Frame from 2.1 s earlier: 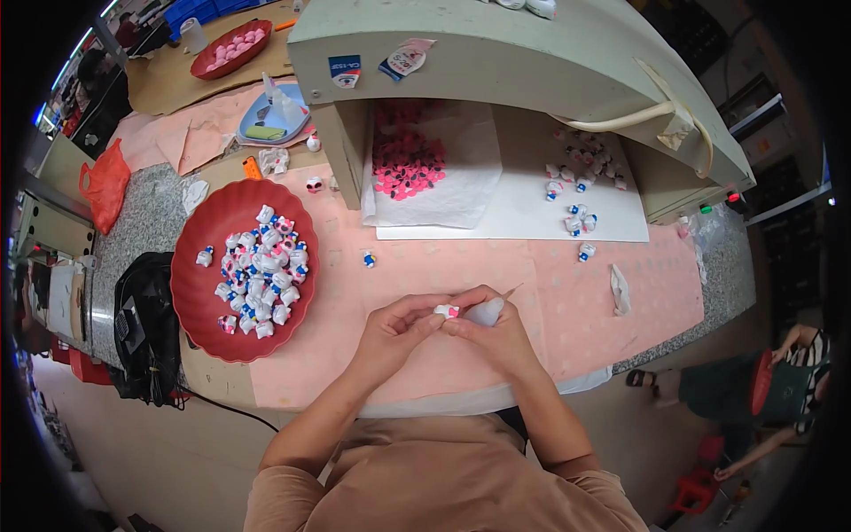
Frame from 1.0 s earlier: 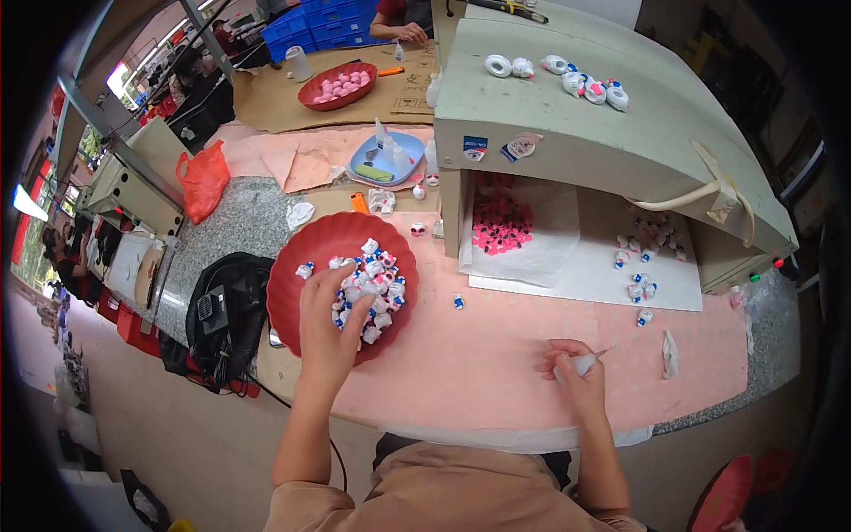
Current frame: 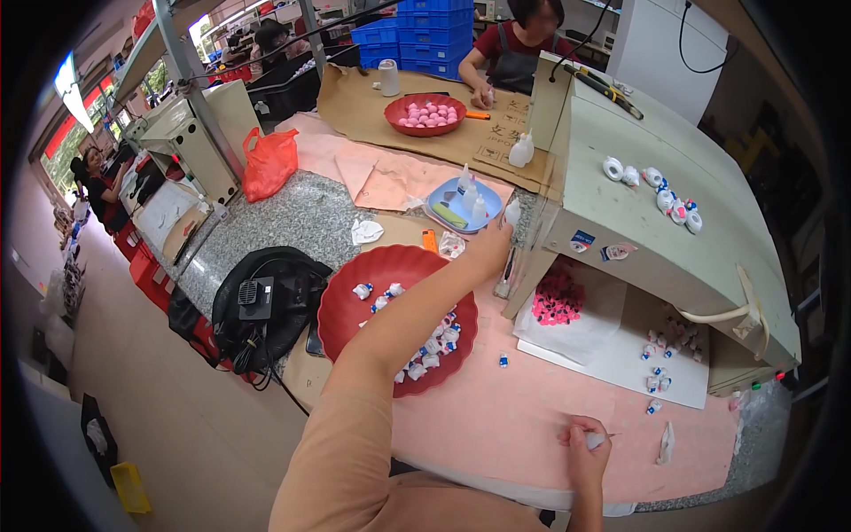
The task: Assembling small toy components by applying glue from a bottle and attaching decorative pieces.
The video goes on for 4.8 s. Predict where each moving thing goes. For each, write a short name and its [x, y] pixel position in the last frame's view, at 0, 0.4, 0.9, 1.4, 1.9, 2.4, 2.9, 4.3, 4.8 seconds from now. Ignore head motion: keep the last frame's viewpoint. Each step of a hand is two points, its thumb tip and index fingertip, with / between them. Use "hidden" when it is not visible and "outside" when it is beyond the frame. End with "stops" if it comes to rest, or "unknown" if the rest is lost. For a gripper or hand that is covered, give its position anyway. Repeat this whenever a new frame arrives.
translucent glue bottle: [594, 440] [595, 439] [595, 439] [588, 437] [581, 438] [581, 432] [575, 438] [541, 405] [499, 374]
red scalloped bowl with gold emblem: [732, 486] [732, 486] [732, 486] [732, 486] [732, 486] [732, 486] [732, 486] outside [367, 470]
small white toy figure: hidden hidden hidden [459, 235] [338, 326] [285, 353] hidden hidden hidden
small white toy figure: hidden hidden hidden [469, 221] [332, 301] [275, 334] hidden hidden hidden
left hand: [505, 249]/[506, 233] [506, 255]/[514, 237] [504, 262]/[516, 241] [460, 210]/[465, 207] [302, 299]/[319, 265] [248, 322]/[261, 299] [337, 253]/[321, 267] [365, 488]/[350, 495] [442, 475]/[422, 472]
right hand: [573, 430]/[574, 422] [577, 426]/[576, 421] [576, 427]/[576, 422] [568, 426]/[568, 420] [561, 431]/[562, 425] [561, 424]/[560, 419] [558, 430]/[559, 425] [531, 404]/[533, 392] [503, 380]/[501, 364]

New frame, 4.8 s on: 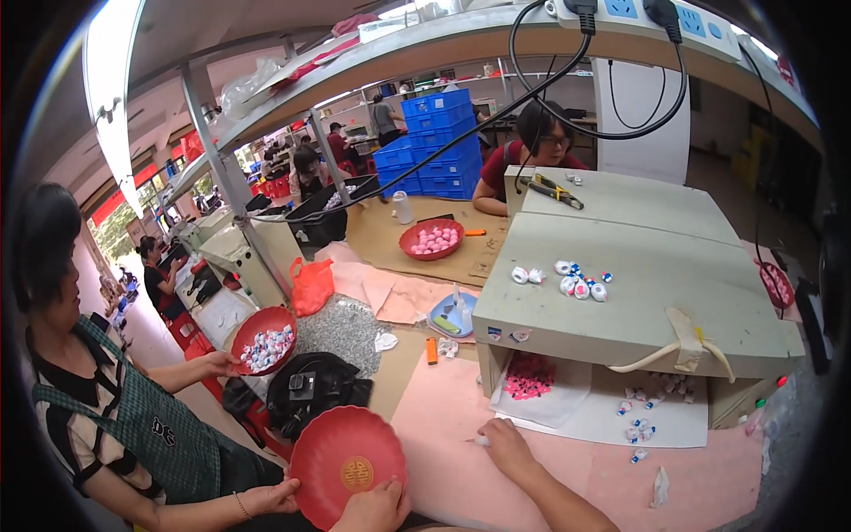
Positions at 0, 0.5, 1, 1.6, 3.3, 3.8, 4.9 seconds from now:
translucent glue bottle: [483, 440] [534, 464] [538, 467] [540, 465] [545, 463] [543, 474] [599, 495]
red scalloped bowl with gold emblem: [348, 468] [424, 434] [402, 433] [402, 433] [405, 421] [425, 430] [435, 414]
small white toy figure: [482, 429] [482, 429] [482, 429] [482, 429] [482, 429] [482, 429] [573, 452]
left hand: [411, 497]/[399, 496] [462, 479]/[457, 473] [314, 390]/[265, 376] [315, 395]/[288, 378] [389, 415]/[377, 393] [376, 412]/[374, 397] [575, 463]/[584, 448]
right hand: [486, 445]/[483, 432] [531, 466]/[526, 451] [533, 465]/[529, 458] [533, 463]/[531, 453] [534, 459]/[537, 450] [531, 467]/[535, 458] [597, 479]/[592, 474]

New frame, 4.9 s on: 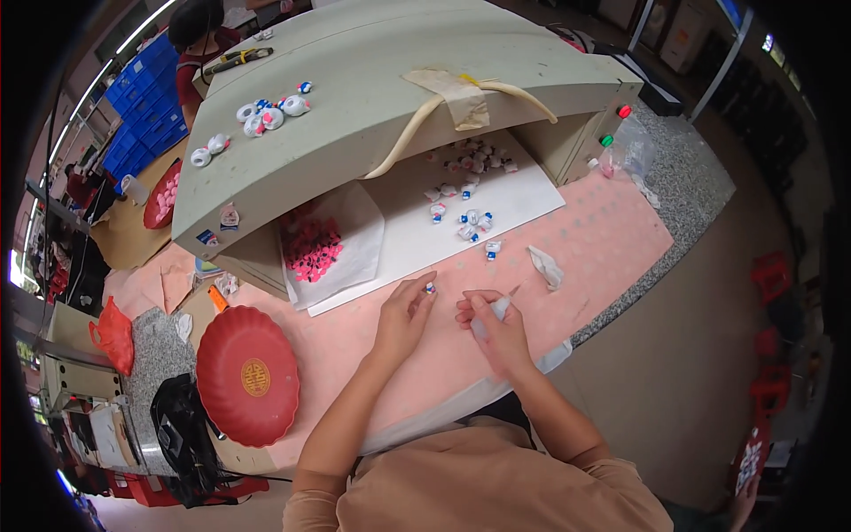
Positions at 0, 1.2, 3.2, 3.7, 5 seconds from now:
translucent glue bottle: [492, 314] [616, 347] [452, 318] [453, 335] [448, 339]
small white toy figure: [429, 287] [639, 231] [388, 318] [390, 324] [393, 327]
left hand: [438, 299]/[434, 278] [634, 235]/[634, 224] [398, 328]/[391, 303] [400, 332]/[392, 307] [402, 337]/[397, 312]
right hand: [475, 300]/[466, 298] [605, 328]/[607, 325] [441, 331]/[448, 320] [439, 341]/[453, 324] [433, 344]/[445, 331]

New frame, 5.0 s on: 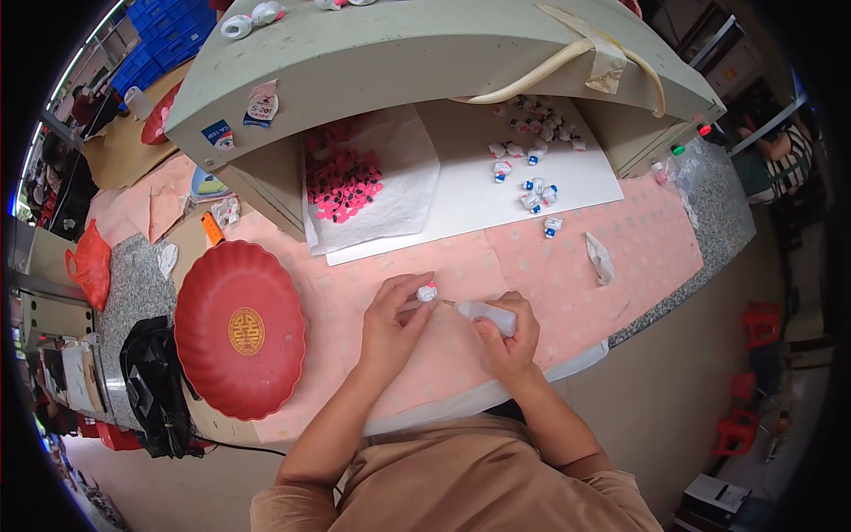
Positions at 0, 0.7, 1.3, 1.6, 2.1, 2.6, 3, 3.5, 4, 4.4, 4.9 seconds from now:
translucent glue bottle: [489, 317] [489, 315] [497, 300] [440, 203] [403, 193] [470, 301] [462, 306] [457, 307] [451, 312] [496, 309] [552, 291]
small white toy figure: [427, 293] [427, 291] [422, 291] [404, 303] [395, 299] [407, 305] [416, 314] [415, 312] [411, 314] [356, 324] [230, 329]
tiny pink decorative piece: hidden hidden hidden hidden [380, 194] [427, 306] [420, 318] [422, 313] [417, 315] [364, 324] hidden
left hand: [430, 305]/[430, 274] [427, 309]/[427, 280] [427, 309]/[423, 281] [409, 320]/[407, 287] [402, 316]/[398, 282] [409, 320]/[404, 285] [416, 328]/[415, 293] [411, 327]/[413, 297] [405, 323]/[407, 301] [351, 337]/[344, 316] [535, 230]/[534, 203]
right hand: [471, 320]/[488, 308] [470, 319]/[491, 304] [484, 302]/[498, 291] [413, 209]/[424, 201] [386, 203]/[394, 193] [443, 307]/[441, 303] [433, 318]/[437, 314] [428, 323]/[438, 306] [417, 325]/[420, 310] [467, 307]/[457, 293] [529, 291]/[542, 278]

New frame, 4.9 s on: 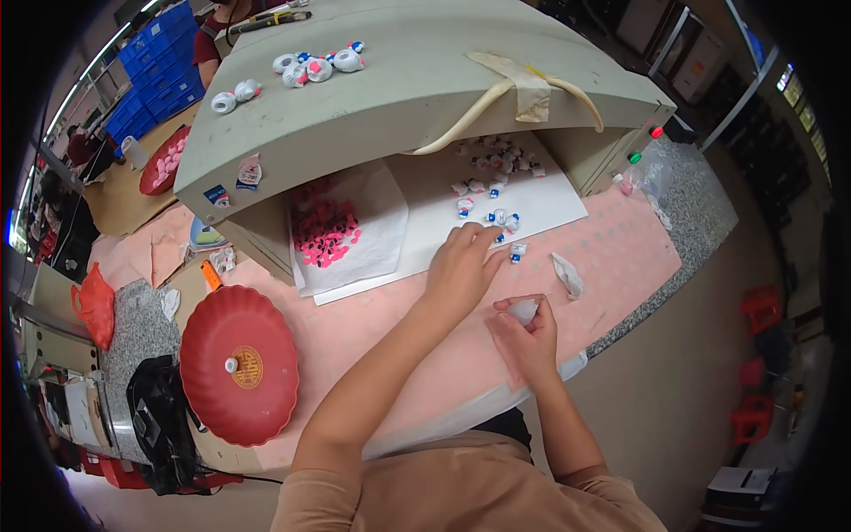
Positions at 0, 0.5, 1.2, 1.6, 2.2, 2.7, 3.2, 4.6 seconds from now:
translucent glue bottle: [523, 311] [514, 314] [459, 342] [454, 344] [461, 342] [461, 340] [451, 302] [427, 268]
small white toy figure: [499, 237] [439, 279] [401, 326] [403, 328] [401, 326] [400, 327] [392, 322] [380, 315]
left hand: [499, 257]/[496, 233] [439, 289]/[440, 268] [410, 339]/[400, 314] [412, 342]/[402, 317] [409, 339]/[398, 316] [408, 340]/[398, 317] [396, 335]/[390, 312] [387, 328]/[380, 300]
right hand: [501, 314]/[512, 301] [515, 314]/[514, 308] [446, 345]/[461, 331] [440, 348]/[453, 335] [447, 346]/[460, 335] [447, 341]/[462, 332] [441, 308]/[449, 300] [400, 277]/[400, 275]

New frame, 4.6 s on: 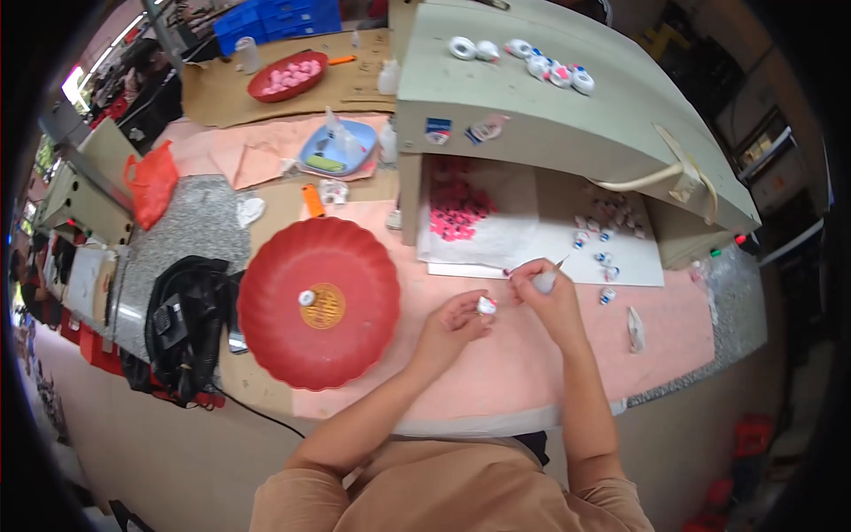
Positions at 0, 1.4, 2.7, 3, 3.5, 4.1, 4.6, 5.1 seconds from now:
translucent glue bottle: [544, 281] [525, 331] [581, 344] [613, 352] [555, 344] [540, 349] stops
small white toy figure: [487, 306] [490, 323] [322, 310] stops
small white toy figure: [606, 295] [606, 295] [606, 295] [569, 301] [490, 311] [490, 319] stops
tiny pink decorative piece: [507, 273] [496, 324] hidden hidden hidden hidden hidden hidden
left hand: [485, 320]/[485, 292] [483, 328]/[490, 311] [566, 298]/[570, 278] [610, 315]/[617, 304] [489, 329]/[489, 299] [489, 338]/[489, 307] stops
right hand: [517, 279]/[517, 278] [494, 334]/[498, 320] [564, 343]/[577, 331] [603, 348]/[607, 334] [549, 342]/[556, 334] [526, 350]/[543, 340] stops

